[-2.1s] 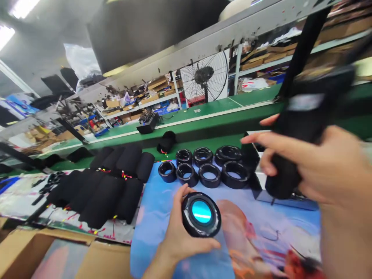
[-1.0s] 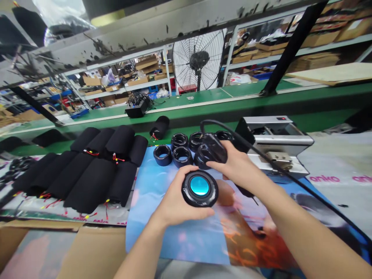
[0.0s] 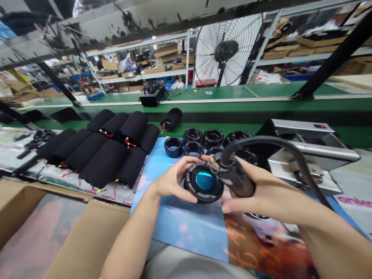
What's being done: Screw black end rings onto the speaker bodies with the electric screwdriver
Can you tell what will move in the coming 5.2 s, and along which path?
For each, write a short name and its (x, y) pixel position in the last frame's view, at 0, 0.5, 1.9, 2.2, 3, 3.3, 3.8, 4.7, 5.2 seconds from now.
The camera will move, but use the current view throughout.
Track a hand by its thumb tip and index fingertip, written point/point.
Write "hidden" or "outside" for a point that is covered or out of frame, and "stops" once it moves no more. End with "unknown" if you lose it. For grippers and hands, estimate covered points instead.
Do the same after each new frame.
black electric screwdriver: (235, 177) (241, 175) (293, 189) (259, 200) (297, 153) hidden outside hidden hidden
black cylindrical speaker body: (203, 183) (204, 179) (198, 176) (197, 176) (198, 179) (248, 191) (284, 196) stops
black end ring: (204, 182) (205, 178) (199, 175) (198, 176) (199, 179) (252, 191) (289, 197) stops
black end ring: hidden hidden (257, 199) (259, 224) (217, 159) stops
left hand: (199, 210)/(203, 160) (222, 208)/(192, 158) (214, 188)/(196, 157) (209, 188)/(194, 158) (209, 187)/(192, 159) (265, 211)/(245, 169) (310, 222)/(277, 173) (310, 219)/(278, 173) (316, 223)/(276, 174)
right hand: (217, 197)/(209, 171) (213, 190)/(208, 162) (253, 191)/(252, 176) (262, 207)/(254, 199) (261, 143)/(278, 139) unknown

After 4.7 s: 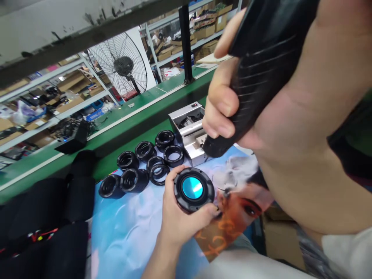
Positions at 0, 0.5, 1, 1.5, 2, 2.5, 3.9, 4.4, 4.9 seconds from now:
black electric screwdriver: (262, 70) hidden (195, 109) (193, 116) (192, 121) (306, 52) hidden hidden (256, 85)
black cylindrical speaker body: (193, 190) (193, 190) (193, 190) (192, 191) (192, 190) (204, 188) (192, 187) (193, 188) (195, 188)
black end ring: (194, 190) (194, 190) (194, 190) (193, 191) (193, 190) (204, 188) (191, 187) (193, 188) (196, 188)
left hand: (211, 199)/(184, 169) (213, 201)/(184, 170) (212, 201)/(185, 169) (209, 203)/(184, 170) (211, 201)/(183, 169) (227, 202)/(195, 166) (227, 210)/(190, 166) (222, 203)/(190, 165) (215, 204)/(187, 167)

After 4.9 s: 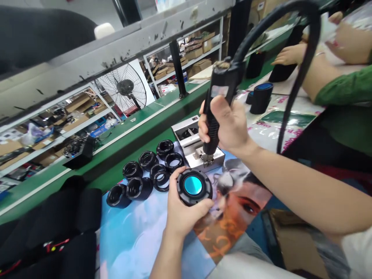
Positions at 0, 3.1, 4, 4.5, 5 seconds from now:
black electric screwdriver: (218, 105) hidden (164, 166) (166, 184) (169, 193)
black cylindrical speaker body: hidden (57, 215) (158, 219) (160, 217) (154, 219)
black end ring: (162, 180) (162, 180) (158, 180) (154, 211) (154, 218)
left hand: (211, 198)/(186, 169) (72, 197)/(44, 188) (177, 233)/(144, 204) (178, 233)/(147, 201) (173, 253)/(145, 199)

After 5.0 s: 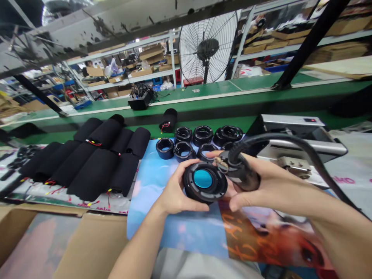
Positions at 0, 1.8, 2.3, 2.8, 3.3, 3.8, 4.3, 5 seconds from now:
black electric screwdriver: (241, 172) hidden (238, 178) (238, 181) (237, 177) (310, 156) outside hidden
black cylindrical speaker body: (203, 181) (205, 185) (204, 185) (206, 187) (207, 187) (206, 186) (265, 187) (267, 188)
black end ring: (205, 181) (210, 185) (209, 184) (211, 186) (208, 186) (202, 188) (249, 190) (252, 191)
left hand: (213, 217)/(199, 161) (216, 226)/(204, 160) (216, 225)/(205, 161) (225, 234)/(204, 164) (231, 229)/(200, 164) (226, 208)/(199, 165) (299, 218)/(263, 165) (298, 218)/(264, 169)

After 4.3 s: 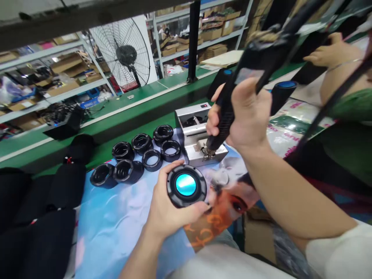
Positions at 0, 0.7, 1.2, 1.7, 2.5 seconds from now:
black electric screwdriver: (239, 89) hidden (193, 76) (223, 75) (270, 73)
left hand: (210, 203)/(182, 163) (208, 204)/(182, 168) (210, 205)/(182, 168) (209, 206)/(180, 167) (216, 223)/(178, 166)

